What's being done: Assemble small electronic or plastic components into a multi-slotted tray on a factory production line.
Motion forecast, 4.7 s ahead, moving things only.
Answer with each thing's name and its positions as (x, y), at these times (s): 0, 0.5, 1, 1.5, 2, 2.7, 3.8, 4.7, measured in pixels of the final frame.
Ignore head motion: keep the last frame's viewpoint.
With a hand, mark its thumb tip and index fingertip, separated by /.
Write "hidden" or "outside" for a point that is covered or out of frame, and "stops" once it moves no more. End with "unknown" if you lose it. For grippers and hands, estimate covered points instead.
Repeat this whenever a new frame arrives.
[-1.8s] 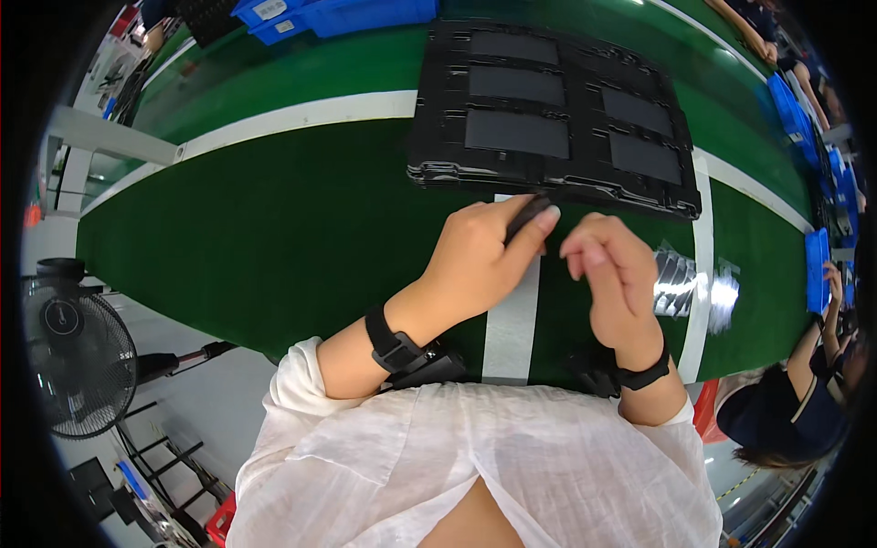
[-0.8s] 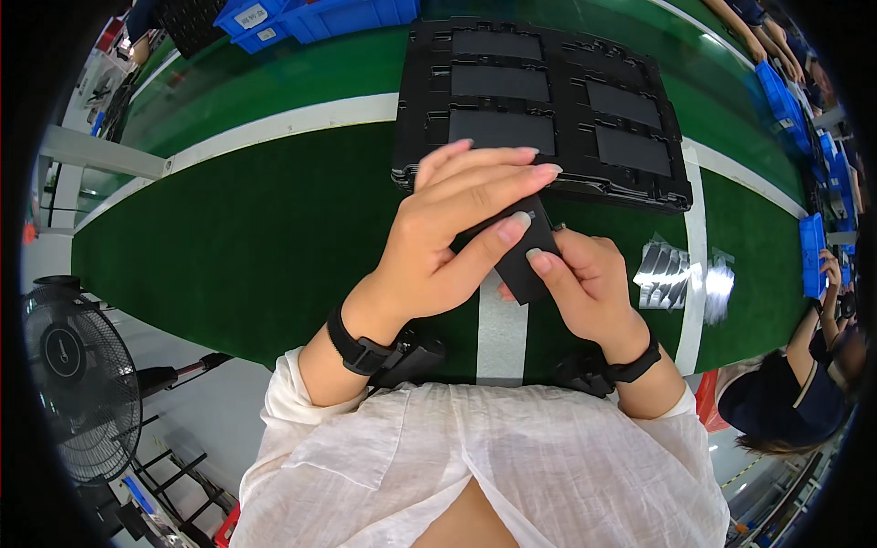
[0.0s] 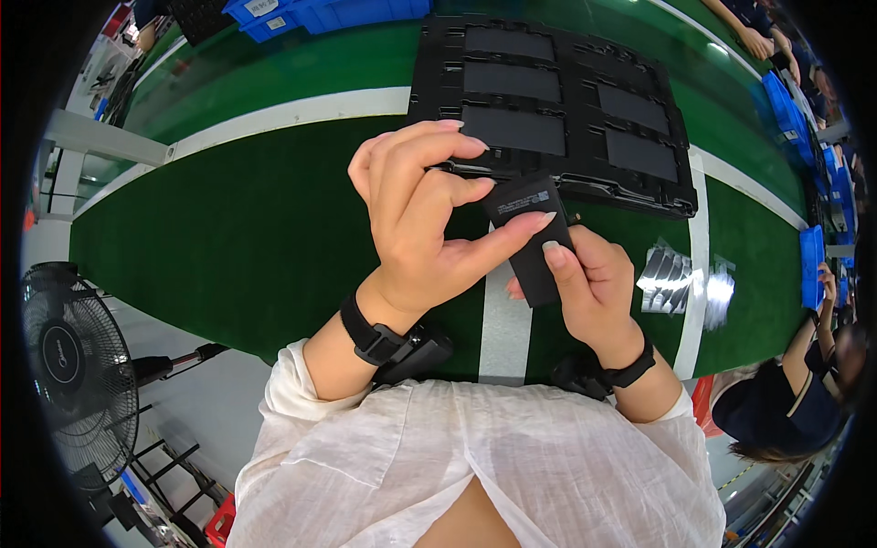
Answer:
flat black battery: (532, 240) (547, 253) (535, 245) (526, 247) (517, 226) (625, 73) stops
glossy sheet of black adhesive strips: (666, 278) (666, 278) (666, 278) (666, 278) (666, 278) (666, 278) (659, 280) (773, 311)
left hand: (513, 209)/(478, 185) (533, 240)/(547, 171) (488, 209)/(514, 154) (529, 239)/(520, 222) (491, 160)/(501, 172) (461, 125)/(421, 93) (452, 130)/(414, 92) (450, 136)/(414, 92)
right hand: (545, 246)/(535, 263) (562, 247)/(549, 271) (549, 248)/(542, 270) (540, 253)/(543, 270) (568, 214)/(518, 231) (638, 94)/(631, 56) (668, 309)/(678, 259) (780, 297)/(777, 305)

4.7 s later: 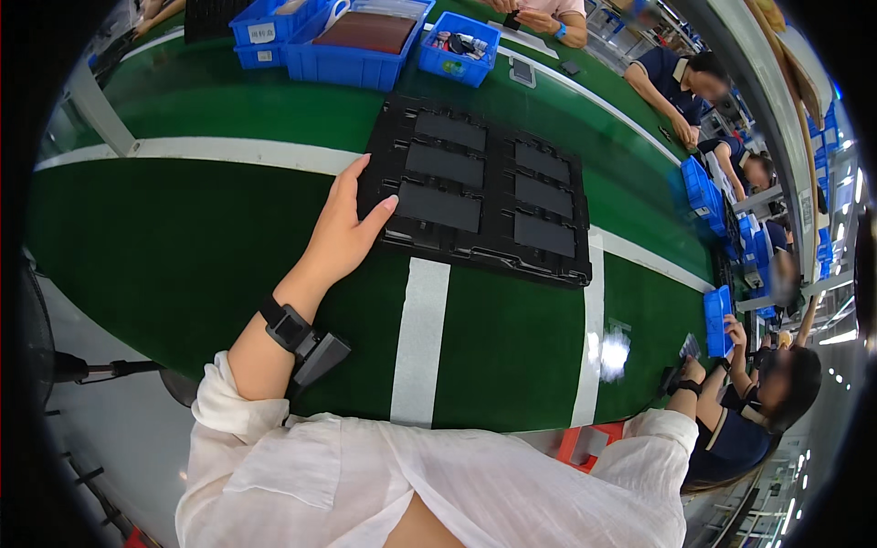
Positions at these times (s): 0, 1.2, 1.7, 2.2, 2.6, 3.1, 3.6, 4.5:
flat black battery: (543, 163) (543, 163) (554, 151) (542, 170) (642, 221) hidden hidden hidden
black multi-slot plastic tray: (482, 188) (479, 180) (487, 179) (462, 193) (568, 208) (670, 161) (663, 190) (662, 193)
left hand: (388, 201)/(365, 156) (397, 238)/(383, 168) (381, 233)/(358, 170) (350, 221)/(320, 160) (368, 226)/(359, 187) (374, 245)/(365, 196) (381, 246)/(374, 189) (370, 211)/(373, 196)
right hand: (688, 351)/(685, 358) (590, 221)/(568, 236) (613, 225)/(583, 218) (565, 260)/(551, 258) (647, 286)/(638, 277) (707, 206)/(701, 195) (688, 231)/(678, 234) (632, 326)/(633, 320)

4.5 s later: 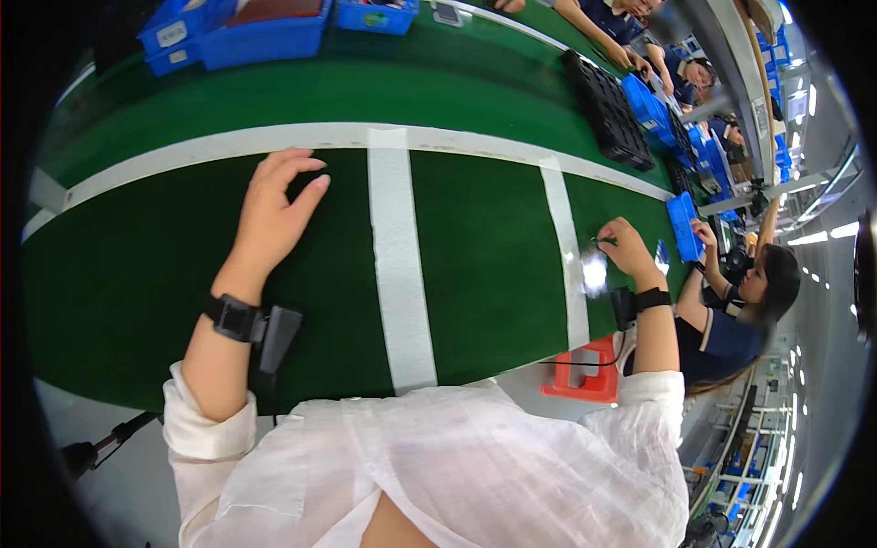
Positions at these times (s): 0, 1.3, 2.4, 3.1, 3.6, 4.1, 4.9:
left hand: (317, 182)/(316, 166) (314, 185)/(318, 176) (316, 189)/(318, 181) (313, 183)/(316, 179) (318, 185)/(320, 181) (323, 188)/(326, 183) (382, 183)/(385, 166)
right hand: (602, 245)/(603, 238) (587, 252)/(597, 238) (598, 250)/(614, 242) (609, 248)/(610, 237) (595, 274)/(615, 272) (593, 268)/(609, 268) (603, 272)/(606, 269)

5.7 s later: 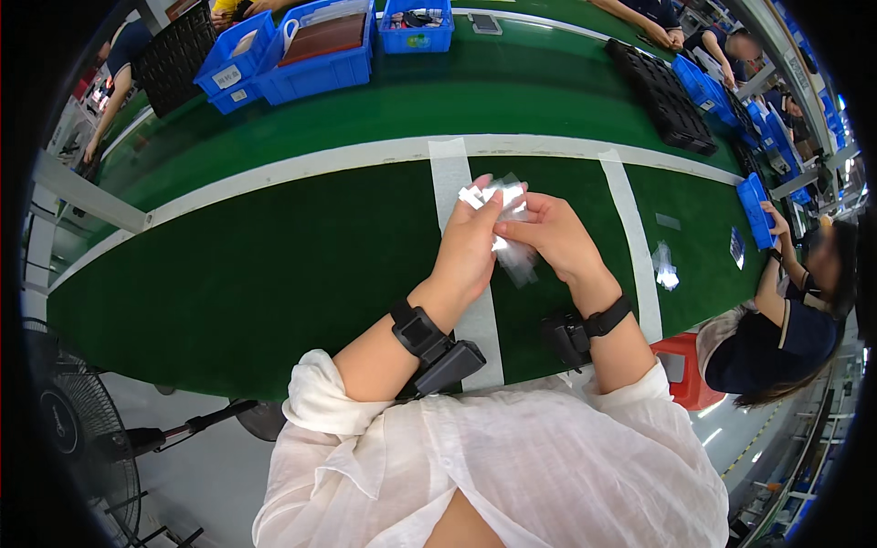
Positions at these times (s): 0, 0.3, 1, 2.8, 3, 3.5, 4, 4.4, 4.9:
bunch of clear plastic film strips: (502, 226) (506, 233) (500, 224) (504, 230) (505, 231) (502, 230) (504, 229) (488, 227) (409, 165)
left hand: (492, 188)/(504, 180) (508, 199)/(527, 193) (489, 192)/(506, 183) (497, 197)/(514, 189) (496, 197)/(513, 190) (495, 197)/(513, 191) (496, 196)/(514, 191) (472, 191)/(495, 183) (387, 165)/(414, 153)
right hand: (498, 227)/(495, 213) (499, 224)/(503, 214) (673, 222)/(672, 208) (666, 279)/(672, 274) (673, 272)/(675, 269) (673, 252)/(671, 253) (668, 248)/(671, 242) (525, 201)/(524, 192) (412, 171)/(424, 165)

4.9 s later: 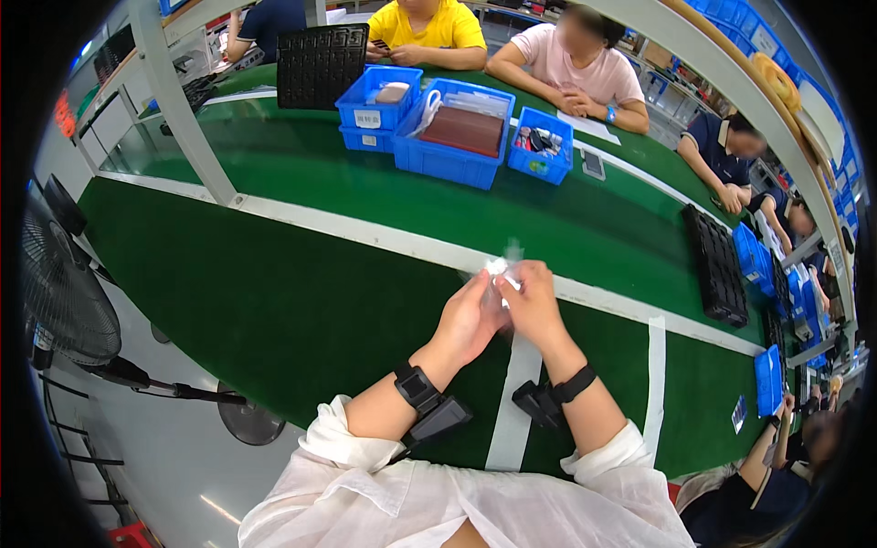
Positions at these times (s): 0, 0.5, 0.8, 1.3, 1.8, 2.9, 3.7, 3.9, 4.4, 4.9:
bunch of clear plastic film strips: (500, 278) (481, 277) (474, 289) (486, 309) (482, 299) (492, 208) (507, 225) (512, 224) (505, 226) (504, 229)
left hand: (485, 272)/(509, 269) (473, 267)/(490, 262) (471, 267)/(492, 262) (488, 280)/(504, 278) (489, 278)/(497, 267) (490, 184)/(499, 178) (493, 196)/(517, 205) (489, 192)/(506, 195) (498, 197)/(510, 202) (491, 182)/(501, 176)
right hand: (501, 284)/(511, 281) (489, 288)/(506, 252) (491, 293)/(491, 261) (504, 275)/(503, 255) (536, 260)/(533, 251) (505, 211)/(505, 200) (507, 216)/(506, 222) (525, 210)/(517, 222) (514, 211)/(503, 226) (510, 211)/(498, 223)

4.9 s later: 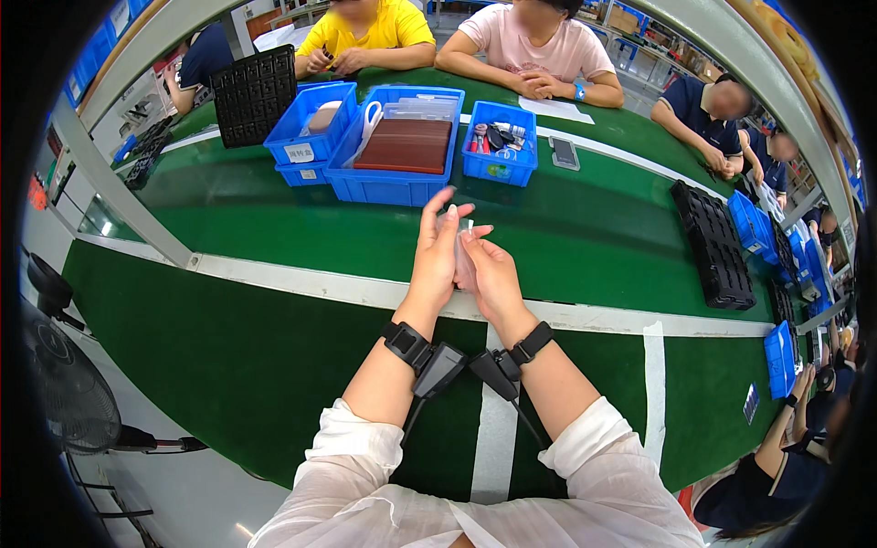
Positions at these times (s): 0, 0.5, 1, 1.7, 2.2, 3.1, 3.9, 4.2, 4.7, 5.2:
bunch of clear plastic film strips: (465, 255) (455, 265) (461, 270) (472, 250) (467, 248) (423, 235) (431, 238) (405, 232) (409, 235) (412, 230)
left hand: (439, 206)/(453, 194) (427, 204)/(449, 207) (434, 205)/(461, 211) (485, 229)/(500, 239) (472, 223)/(491, 243) (416, 206)/(437, 213) (423, 207)/(446, 213) (388, 204)/(409, 203) (391, 203)/(412, 201) (403, 202)/(428, 194)
right hand: (468, 234)/(458, 248) (452, 245)/(446, 256) (456, 240)/(446, 256) (481, 228)/(467, 239) (483, 222)/(465, 236) (464, 240)/(448, 238) (487, 233)/(453, 230) (454, 245)/(444, 242) (447, 252)/(443, 253) (451, 252)/(445, 253)

